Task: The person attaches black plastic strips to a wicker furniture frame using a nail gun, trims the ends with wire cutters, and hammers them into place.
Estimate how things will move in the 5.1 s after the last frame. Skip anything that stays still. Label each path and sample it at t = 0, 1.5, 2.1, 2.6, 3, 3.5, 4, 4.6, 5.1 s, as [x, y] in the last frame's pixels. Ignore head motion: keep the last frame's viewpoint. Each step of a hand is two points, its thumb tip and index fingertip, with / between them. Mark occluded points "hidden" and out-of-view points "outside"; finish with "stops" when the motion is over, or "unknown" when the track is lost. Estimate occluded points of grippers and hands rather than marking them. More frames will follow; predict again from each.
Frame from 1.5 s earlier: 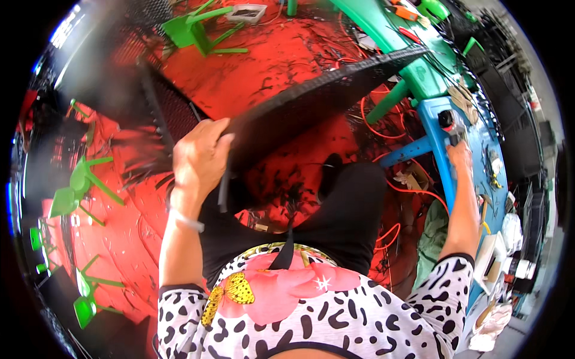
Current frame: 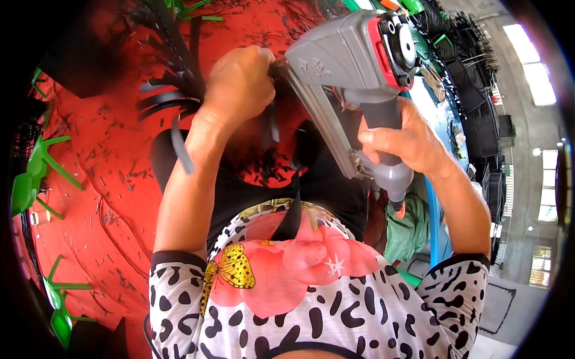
black wicker furniture frame: [279, 90] [291, 50] [298, 55] [288, 54] [278, 54] [275, 51] [291, 56] [293, 52] [286, 51]
gray pneumatic nail gun: [359, 90] [432, 117] stops
wooden-handled hammer: [459, 165] [459, 165] [457, 177] [477, 164] [370, 42] [333, 17] [423, 93] [447, 181] [447, 181]
left hand: [263, 76]/[270, 61] [181, 33]/[182, 31] [185, 35]/[188, 32] [223, 50]/[225, 19] [231, 44]/[232, 12] [232, 47]/[223, 7] [217, 41]/[205, 17] [184, 35]/[184, 28] [178, 36]/[178, 27]
right hand: [364, 133]/[345, 110] [444, 138]/[449, 140] [446, 190]/[451, 187] [473, 159]/[481, 158] [371, 109]/[368, 71] [344, 93]/[348, 43] [402, 118]/[421, 99] [442, 183]/[446, 179] [450, 180]/[452, 178]

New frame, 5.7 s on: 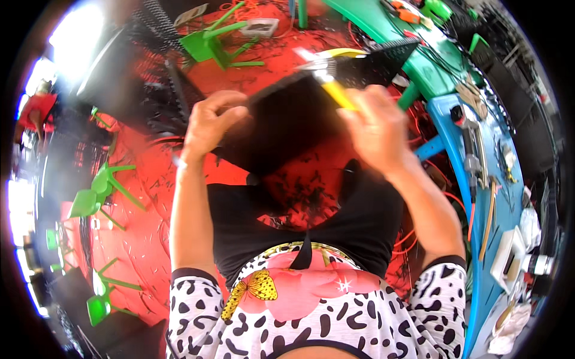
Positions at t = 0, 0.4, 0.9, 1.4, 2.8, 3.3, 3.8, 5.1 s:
black wicker furniture frame: [287, 117] [251, 135] [261, 115] [274, 124] [301, 120] [270, 132] [250, 142] [273, 129]
yellow-handled wire cutters: [328, 74] [230, 93] [235, 98] [272, 85] [503, 187] [502, 219] stops
left hand: [241, 106]/[242, 96] [247, 103]/[252, 108] [242, 111]/[246, 108] [236, 111]/[235, 88] [207, 100]/[211, 88] [208, 97]/[222, 85] [217, 100]/[213, 83] [269, 142]/[257, 132]
right hand: [350, 109]/[355, 97] [263, 120]/[257, 89] [252, 131]/[254, 63] [313, 96]/[299, 61] [497, 184]/[505, 183] [301, 128]/[294, 113] [259, 130]/[260, 119] [243, 98]/[256, 108]

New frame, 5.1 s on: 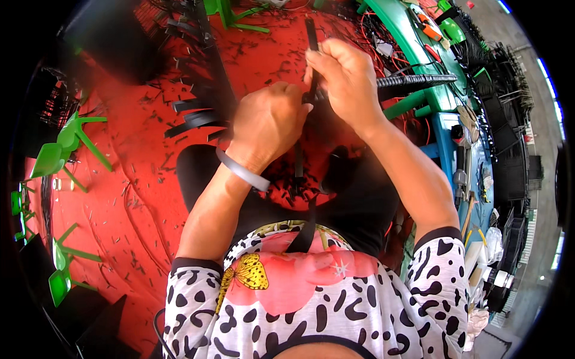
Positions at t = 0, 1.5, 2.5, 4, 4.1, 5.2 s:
black wicker furniture frame: [314, 97] [305, 137] [320, 128] [323, 116] [323, 116] [302, 112]
black plastic strip: [313, 58] [363, 143] [311, 95] [294, 102] [294, 102] [304, 112]
left hand: [305, 108]/[296, 95] [316, 183]/[314, 176] [305, 144]/[305, 132] [286, 127]/[307, 107] [286, 127]/[307, 108] [288, 116]/[301, 104]
right hand: [306, 54]/[314, 69] [353, 148]/[351, 159] [300, 81]/[315, 89] [289, 104]/[274, 104] [289, 104]/[274, 105] [309, 120]/[311, 112]

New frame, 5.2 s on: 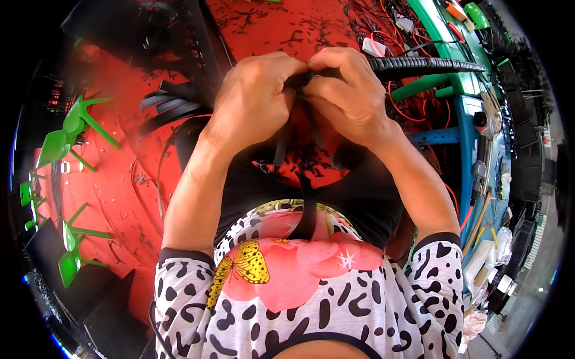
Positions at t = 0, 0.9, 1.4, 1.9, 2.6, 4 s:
black wicker furniture frame: [301, 81] [324, 75] [336, 74] [363, 88] [339, 84] [349, 83]
gray pneumatic nail gun: [482, 144] [482, 144] [482, 144] [479, 130] [462, 136] [484, 142]
black plastic strip: [304, 81] [294, 47] hidden hidden hidden hidden
left hand: [285, 85]/[300, 72] [297, 73]/[302, 56] [282, 56]/[277, 47] [293, 104]/[299, 88] [308, 91]/[320, 53] [301, 80]/[309, 33]
right hand: [310, 91]/[312, 81] [289, 44]/[291, 36] [366, 41]/[367, 22] [465, 130]/[476, 138] [455, 181]/[455, 167] [479, 144]/[476, 145]

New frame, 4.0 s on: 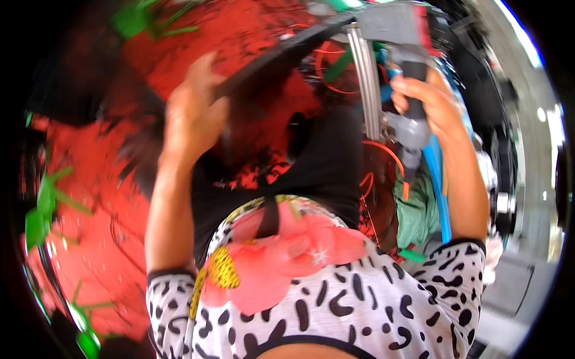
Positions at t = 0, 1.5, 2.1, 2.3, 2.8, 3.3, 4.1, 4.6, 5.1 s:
black wicker furniture frame: [256, 81] [242, 55] [222, 73] [219, 80] [221, 77] [238, 72] [218, 89] [227, 90] [235, 87]
yellow-handled wire cutters: hidden hidden [324, 43] [216, 35] [207, 48] [461, 129] [447, 165] stops
black plastic strip: hidden hidden [174, 71] [190, 66] [195, 65] hidden hidden hidden hidden
black plastic strip: hidden hidden hidden hidden hidden hidden [218, 73] [229, 57] [203, 68]
left hand: [215, 95]/[208, 53] [148, 71]/[148, 50] [167, 59]/[171, 55] [179, 56]/[184, 51] [188, 59]/[190, 53] [194, 78]/[201, 51] [198, 77]/[193, 79] [218, 100]/[209, 97] [220, 106]/[211, 95]
right hand: [396, 78]/[395, 82] [452, 179]/[459, 163] [340, 60]/[339, 33] [255, 54]/[251, 27] [249, 59]/[245, 37] [457, 132]/[467, 129] [213, 80]/[211, 74] [226, 63]/[237, 80] [177, 54]/[196, 59]

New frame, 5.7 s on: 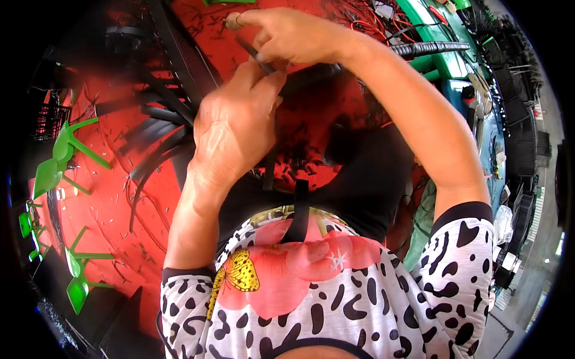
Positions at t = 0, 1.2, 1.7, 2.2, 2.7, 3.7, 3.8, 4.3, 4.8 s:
black wicker furniture frame: [301, 79] [306, 79] [297, 84] [289, 94] [299, 98] [329, 64] [337, 62] [319, 78] [306, 82]
gray pneumatic nail gun: [471, 101] [471, 101] [471, 101] [471, 101] [471, 101] [466, 111] [472, 116] [473, 116] [421, 108]
black plastic strip: [256, 56] [276, 70] [277, 97] [279, 87] [266, 78] hidden hidden hidden hidden
left hand: [270, 94]/[279, 72] [259, 98]/[282, 73] [261, 95]/[271, 46] [265, 100]/[271, 44] [273, 108]/[278, 89] [244, 69]/[241, 38] [255, 72]/[253, 38] [270, 86]/[282, 36] [280, 90]/[288, 39]
right hand: [259, 60]/[239, 44] [282, 79]/[260, 81] [288, 91]/[276, 55] [288, 79]/[289, 68] [271, 87]/[278, 83] [454, 102]/[472, 107] [456, 113]/[471, 121] [461, 130]/[466, 126] [421, 200]/[421, 181]

